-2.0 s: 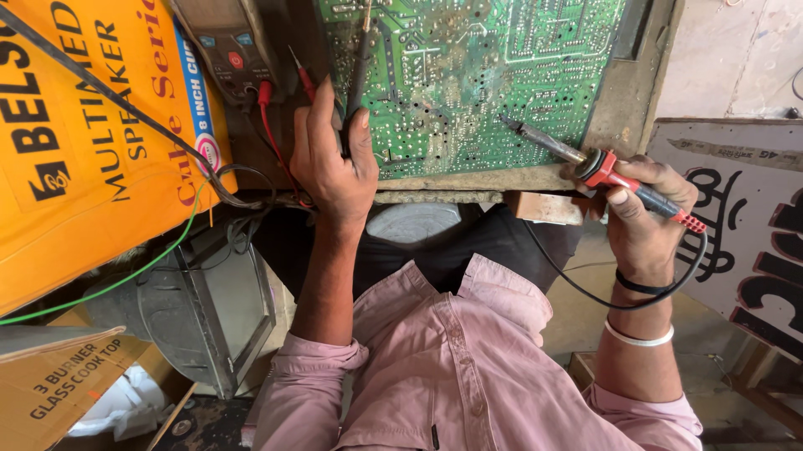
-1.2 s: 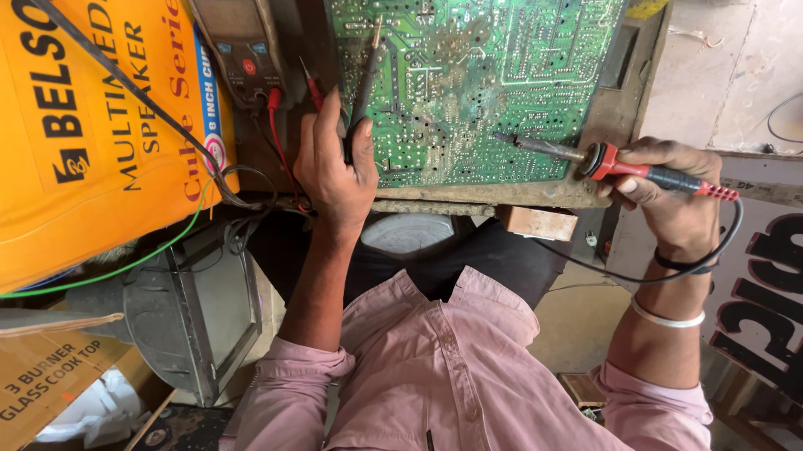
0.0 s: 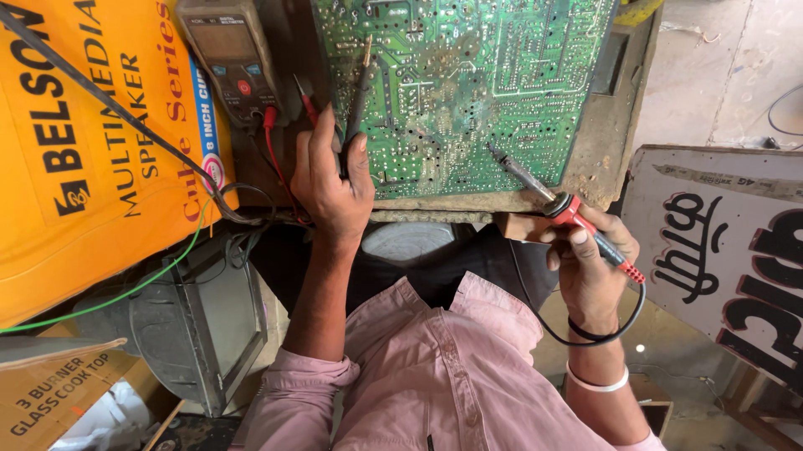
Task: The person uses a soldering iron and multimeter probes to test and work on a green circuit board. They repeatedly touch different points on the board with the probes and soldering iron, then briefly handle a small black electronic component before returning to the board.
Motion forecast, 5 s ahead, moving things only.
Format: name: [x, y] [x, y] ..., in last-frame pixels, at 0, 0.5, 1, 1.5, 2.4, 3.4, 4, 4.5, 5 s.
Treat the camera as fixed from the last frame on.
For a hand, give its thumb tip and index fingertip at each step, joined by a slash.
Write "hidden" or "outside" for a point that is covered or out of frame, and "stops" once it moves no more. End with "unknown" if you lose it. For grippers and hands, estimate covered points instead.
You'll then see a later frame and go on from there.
red and black soldering iron: [566, 209] [598, 167] [593, 178] [588, 175] [587, 177] [583, 156] [614, 186] [596, 169] [591, 194]
black multimeter probe: [359, 98] [358, 104] [358, 82] [358, 70] [365, 73] [386, 96] stops
left hand: [362, 132]/[330, 103] [359, 137]/[330, 109] [357, 116]/[328, 83] [359, 113]/[329, 82] [360, 114]/[332, 85] [429, 261]/[417, 226] [425, 228]/[405, 207] [442, 245]/[427, 222] [400, 137]/[368, 105]
right hand: [582, 231]/[581, 211] [621, 182]/[617, 171] [604, 202]/[609, 176] [600, 195]/[612, 172] [597, 190]/[603, 172] [600, 169]/[603, 157] [631, 197]/[630, 184] [610, 182]/[615, 168] [606, 207]/[611, 195]

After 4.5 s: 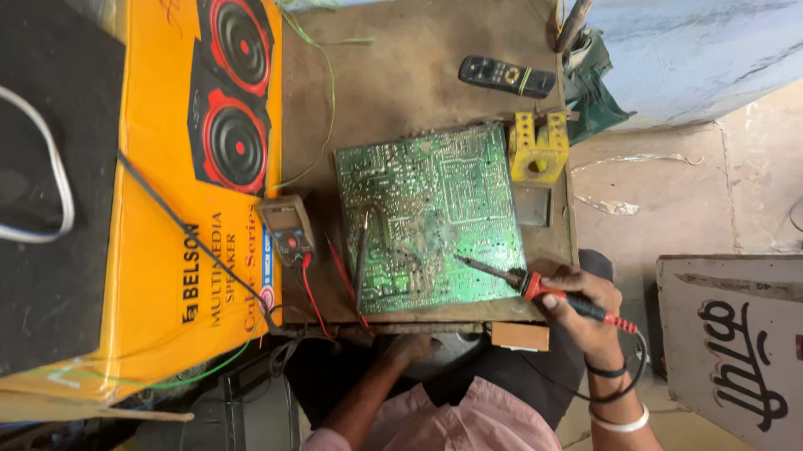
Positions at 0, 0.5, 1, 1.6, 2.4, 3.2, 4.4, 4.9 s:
red and black soldering iron: [534, 287] [534, 307] [524, 322] [526, 313] [525, 309] [535, 306] [517, 328] [527, 314]
left hand: [447, 355]/[433, 333] [374, 276]/[354, 257] [352, 277]/[343, 254] stops
right hand: [546, 297]/[550, 286] [546, 318]/[551, 307] [532, 338]/[536, 320] [541, 330]/[539, 313] [543, 322]/[541, 307] [551, 317]/[546, 310] [519, 343]/[531, 326] [548, 324]/[540, 312]

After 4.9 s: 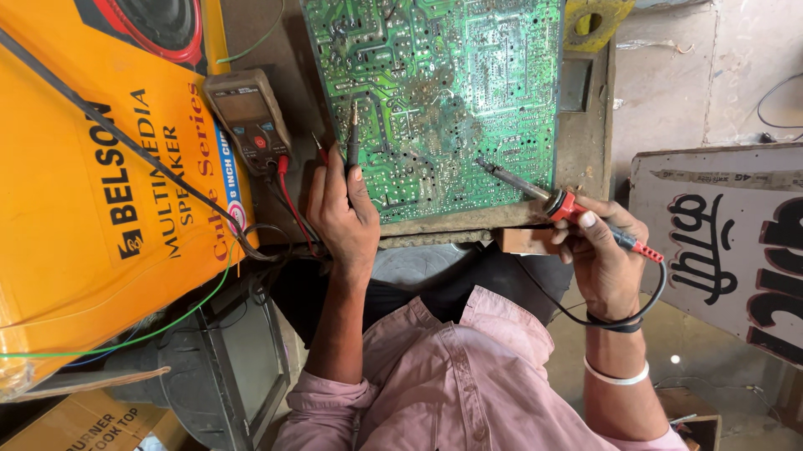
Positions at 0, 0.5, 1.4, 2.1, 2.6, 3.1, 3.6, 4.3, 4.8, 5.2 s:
red and black soldering iron: [562, 205] [570, 199] [569, 190] [586, 213] [495, 229] [481, 232] [491, 241] [501, 238] [523, 211] [519, 229]
right hand: [588, 214]/[577, 202] [585, 215]/[586, 199] [593, 203]/[585, 191] [631, 234]/[598, 214] [499, 254]/[513, 236] [483, 253]/[485, 237] [500, 264]/[510, 243] [513, 263]/[512, 241] [538, 233]/[537, 217] [531, 255]/[536, 232]

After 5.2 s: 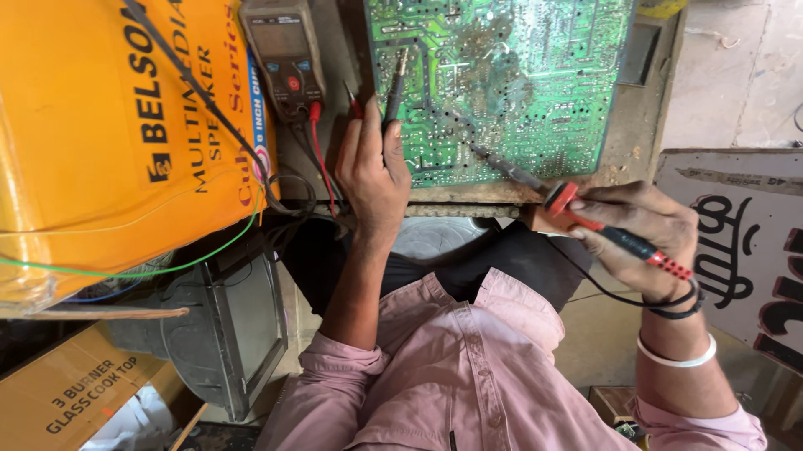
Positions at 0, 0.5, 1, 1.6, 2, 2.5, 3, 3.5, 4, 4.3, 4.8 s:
red and black soldering iron: [562, 200] [545, 210] [513, 227] [523, 216] [627, 198] [678, 185] [696, 46] [689, 30] [661, 27] [668, 45] [668, 45]
green circuit board: [499, 73] [499, 73] [499, 73] [499, 73] [499, 73] [499, 73] [499, 73] [499, 73] [499, 73] [499, 73] [480, 61]
left hand: [397, 121]/[375, 92] [395, 120]/[373, 92] [399, 123]/[374, 96] [396, 122]/[368, 95] [401, 118]/[379, 93] [397, 117]/[377, 90] [394, 115]/[373, 89] [391, 115]/[370, 87] [390, 116]/[369, 89] [384, 114]/[363, 84] [361, 168]/[346, 139]
right hand: [571, 229]/[581, 204] [546, 241]/[558, 219] [512, 252]/[523, 234] [522, 239]/[537, 221] [665, 204]/[634, 195] [719, 204]/[685, 188] [676, 82]/[703, 56] [667, 68]/[701, 42] [650, 81]/[675, 39] [694, 126]/[714, 92] [578, 183]/[597, 153]

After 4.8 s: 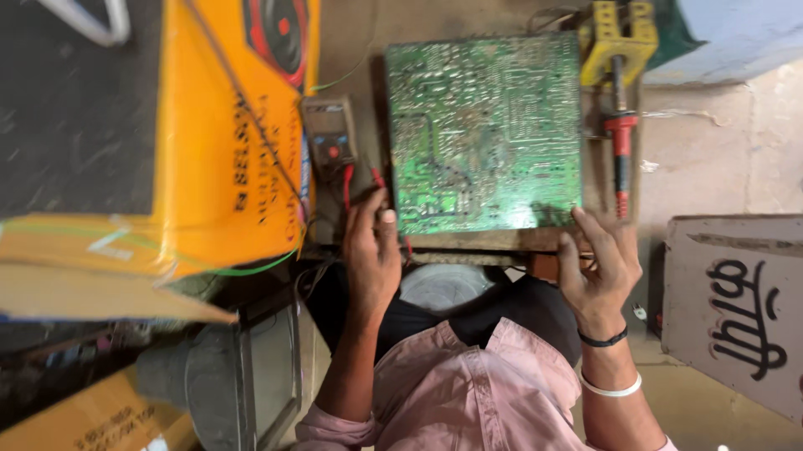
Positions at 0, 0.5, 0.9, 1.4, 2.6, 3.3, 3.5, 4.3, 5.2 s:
green circuit board: [484, 135] [485, 143] [499, 148] [497, 155] [511, 146] [514, 140] [513, 139] [517, 132] [517, 132]
black multimeter probe: hidden hidden hidden [524, 256] [573, 196] [533, 216] [522, 217] stops
red multimeter probe: [379, 183] [379, 183] [379, 183] [379, 218] [405, 247] [398, 187] [411, 186] [438, 192] [438, 189]
left hand: [390, 213]/[380, 190] [423, 243]/[371, 199] [408, 235]/[388, 216] [398, 251]/[384, 264] [441, 262]/[412, 221] [434, 226]/[426, 179] [427, 216]/[419, 171] [436, 198]/[434, 182] [435, 194]/[438, 181]
right hand: [568, 230]/[580, 206] [566, 225]/[600, 186] [587, 235]/[611, 201] [544, 265]/[544, 249] [578, 194]/[561, 170] [522, 211]/[542, 202] [514, 215]/[524, 202] stops

